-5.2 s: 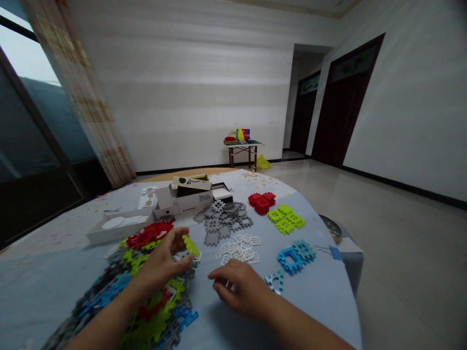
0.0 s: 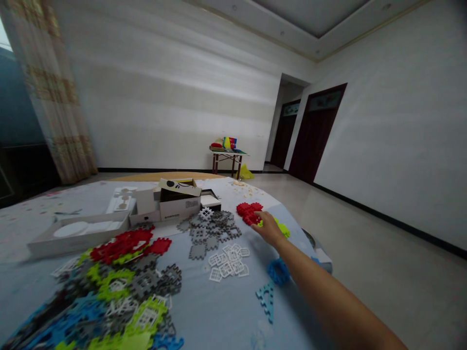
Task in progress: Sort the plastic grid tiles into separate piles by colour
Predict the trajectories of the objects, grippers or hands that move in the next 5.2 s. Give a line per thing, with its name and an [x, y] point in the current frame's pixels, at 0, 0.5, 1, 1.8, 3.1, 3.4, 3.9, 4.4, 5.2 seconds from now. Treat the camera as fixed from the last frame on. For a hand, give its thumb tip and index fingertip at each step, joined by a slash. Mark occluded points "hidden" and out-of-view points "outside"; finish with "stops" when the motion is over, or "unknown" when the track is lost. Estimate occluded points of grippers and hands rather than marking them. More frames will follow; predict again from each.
red square frame tile: [253, 218] [247, 200] hidden hidden hidden hidden hidden hidden hidden
grey grid tile: hidden hidden hidden hidden hidden hidden [138, 294] [152, 285] hidden
right hand: [253, 225]/[253, 214] [248, 205]/[250, 198] [231, 219]/[229, 213] unknown

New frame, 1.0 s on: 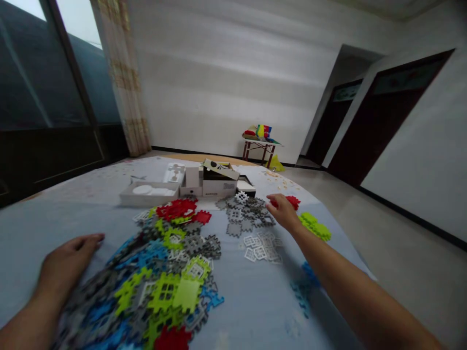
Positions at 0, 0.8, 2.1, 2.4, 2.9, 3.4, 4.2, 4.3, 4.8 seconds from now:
grey grid tile: hidden hidden hidden hidden [190, 249] [200, 245] hidden hidden hidden
right hand: [267, 206]/[265, 199] outside [180, 276]/[179, 251] [179, 287]/[179, 254] [198, 262]/[184, 257] [210, 245]/[198, 239] [241, 218]/[235, 213] [238, 226]/[231, 222] [241, 281]/[231, 278]

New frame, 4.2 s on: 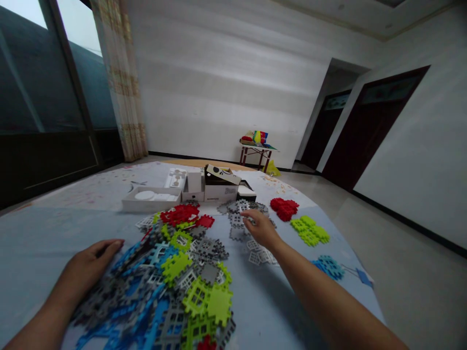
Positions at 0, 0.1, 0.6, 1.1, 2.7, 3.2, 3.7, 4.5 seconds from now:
blue square frame tile: hidden hidden hidden hidden [318, 241] [328, 272] stops
left hand: [123, 243]/[122, 246] [123, 244]/[122, 246] [128, 239]/[126, 238] [173, 289]/[167, 282] unknown
right hand: [245, 222]/[239, 217] [242, 229]/[236, 225] [249, 282]/[239, 279] [251, 288]/[240, 287] [316, 254]/[319, 236] [335, 265]/[340, 253] [273, 285]/[268, 268] outside

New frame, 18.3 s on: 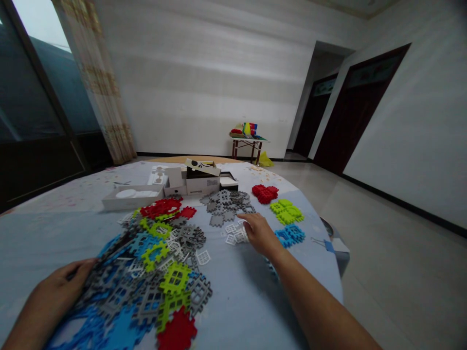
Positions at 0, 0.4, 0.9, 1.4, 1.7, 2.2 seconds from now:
white window grid tile: [204, 258] [204, 258] [204, 258] [218, 237] [225, 226] [232, 227]
right hand: [245, 225]/[236, 218] [220, 280]/[210, 278] [221, 288]/[215, 286] [220, 298]/[216, 294] stops

